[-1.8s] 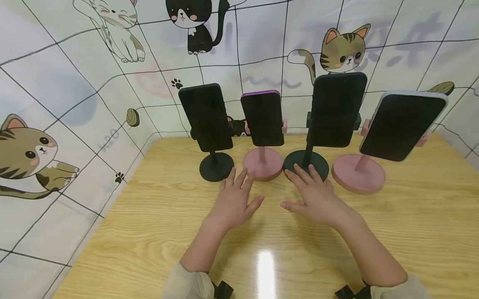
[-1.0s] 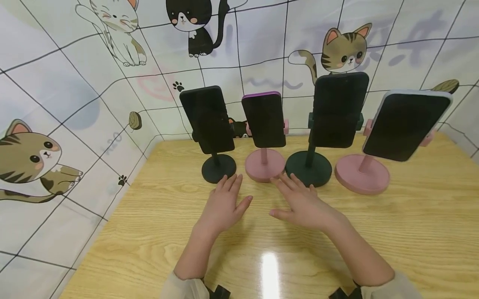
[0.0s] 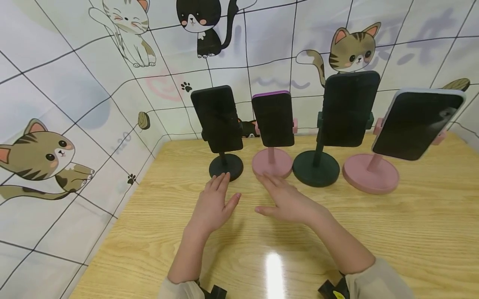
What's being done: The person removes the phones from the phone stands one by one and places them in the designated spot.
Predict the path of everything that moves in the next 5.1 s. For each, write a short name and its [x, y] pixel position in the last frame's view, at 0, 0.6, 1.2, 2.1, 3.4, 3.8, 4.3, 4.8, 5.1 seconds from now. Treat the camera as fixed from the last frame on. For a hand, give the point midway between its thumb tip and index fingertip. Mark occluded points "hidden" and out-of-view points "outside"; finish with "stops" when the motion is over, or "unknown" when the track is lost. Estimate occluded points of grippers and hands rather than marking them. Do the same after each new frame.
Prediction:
black smartphone: [217, 119] [217, 119] [217, 119] [217, 119] [218, 120] [221, 126] [220, 134] [218, 139] [230, 143]
black phone stand: [224, 161] [224, 161] [224, 161] [224, 161] [223, 162] [224, 165] [225, 168] [227, 181] [234, 186]
left hand: [237, 184] [232, 177] [221, 168] [203, 146] [213, 133] [214, 139] [213, 146] [211, 153] [221, 157]
right hand: [259, 191] [254, 180] [252, 163] [251, 142] [243, 126] [241, 133] [241, 140] [243, 146] [256, 153]

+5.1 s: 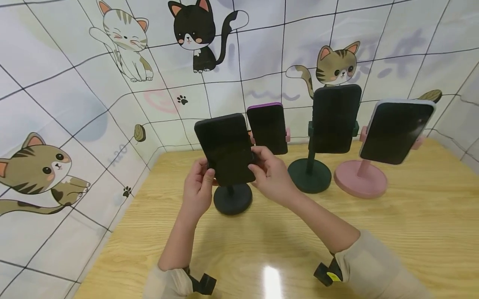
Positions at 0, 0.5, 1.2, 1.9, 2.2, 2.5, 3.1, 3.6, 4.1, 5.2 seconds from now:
black smartphone: [227, 150] [261, 154] [306, 159] [325, 167] [327, 169] [326, 169] [327, 164] [321, 160] [321, 161] [331, 168]
black phone stand: [231, 193] [255, 202] [288, 209] [296, 213] [296, 214] [295, 214] [292, 213] stops
left hand: [218, 165] [248, 171] [287, 178] [304, 186] [304, 186] [302, 187] [318, 180] [317, 185] [313, 191] [312, 184]
right hand: [252, 160] [284, 167] [329, 175] [344, 183] [345, 184] [354, 174] [316, 154] [311, 149] [314, 150] [325, 155]

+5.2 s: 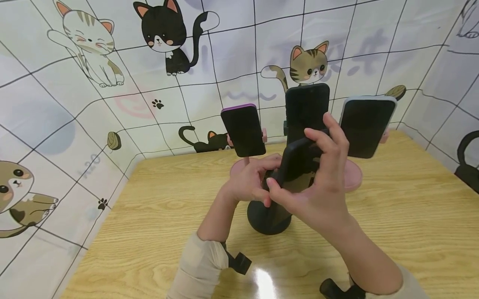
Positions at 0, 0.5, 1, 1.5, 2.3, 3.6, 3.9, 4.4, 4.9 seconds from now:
black smartphone: [298, 169] [306, 174] [319, 187] [341, 188] [326, 224] [324, 233] [325, 235] stops
black phone stand: [268, 211] [270, 209] [272, 212] [277, 207] [234, 195] [210, 171] stops
left hand: [286, 184] [294, 178] [295, 179] [293, 179] [232, 162] [208, 140] stops
right hand: [292, 156] [306, 161] [316, 170] [339, 162] [310, 185] [306, 201] [307, 203] [309, 204] [308, 208]

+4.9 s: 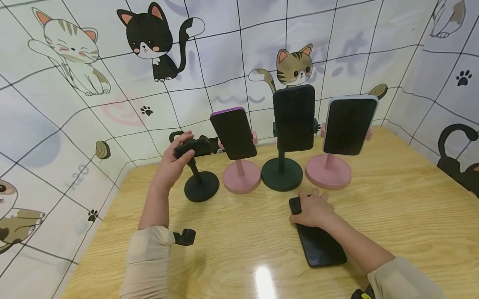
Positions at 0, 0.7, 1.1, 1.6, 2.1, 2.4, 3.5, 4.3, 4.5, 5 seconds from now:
purple-edged smartphone: [234, 134] [234, 134] [234, 134] [234, 134] [234, 134] [233, 133] [240, 149] [259, 172] [262, 175] [262, 177]
pink phone stand: [241, 169] [241, 169] [241, 169] [241, 169] [241, 169] [243, 169] [246, 186] [254, 208] stops
left hand: [196, 144] [196, 142] [191, 144] [196, 160] [227, 149] [230, 141] [233, 161] [249, 187] [250, 190] [248, 186]
right hand: [299, 207] [299, 207] [298, 207] [279, 176] [255, 138] [253, 135] [260, 154] [282, 181] [283, 183] [284, 173]

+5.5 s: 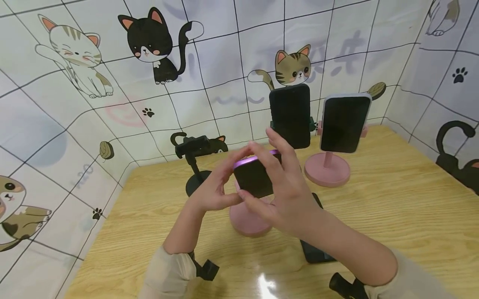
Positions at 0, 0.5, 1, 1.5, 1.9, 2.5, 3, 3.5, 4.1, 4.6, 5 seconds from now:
purple-edged smartphone: [256, 175] [248, 172] [247, 175] [247, 174] [249, 171] [256, 178] [260, 182] [282, 184] [324, 186] [355, 221] [356, 224]
pink phone stand: [249, 213] [245, 214] [246, 216] [247, 215] [248, 213] [249, 213] [248, 213] [251, 208] [252, 202] [241, 178] [240, 172]
left hand: [253, 171] [258, 179] [255, 188] [255, 191] [255, 192] [256, 192] [258, 190] [264, 178] [262, 173] [250, 151] [249, 144]
right hand: [250, 170] [235, 164] [242, 165] [242, 166] [244, 166] [242, 174] [244, 177] [266, 176] [312, 173] [332, 193] [332, 197]

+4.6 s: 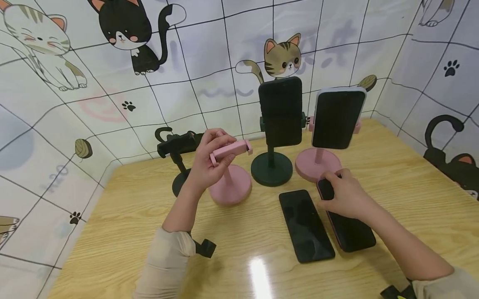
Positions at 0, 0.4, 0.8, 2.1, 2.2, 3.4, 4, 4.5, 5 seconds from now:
left hand: [238, 148] [236, 141] [234, 138] [231, 137] [231, 136] [226, 134] [233, 156] [267, 151] [271, 130]
right hand: [323, 191] [323, 195] [322, 197] [322, 199] [323, 200] [323, 198] [309, 158] [305, 137] [302, 127]

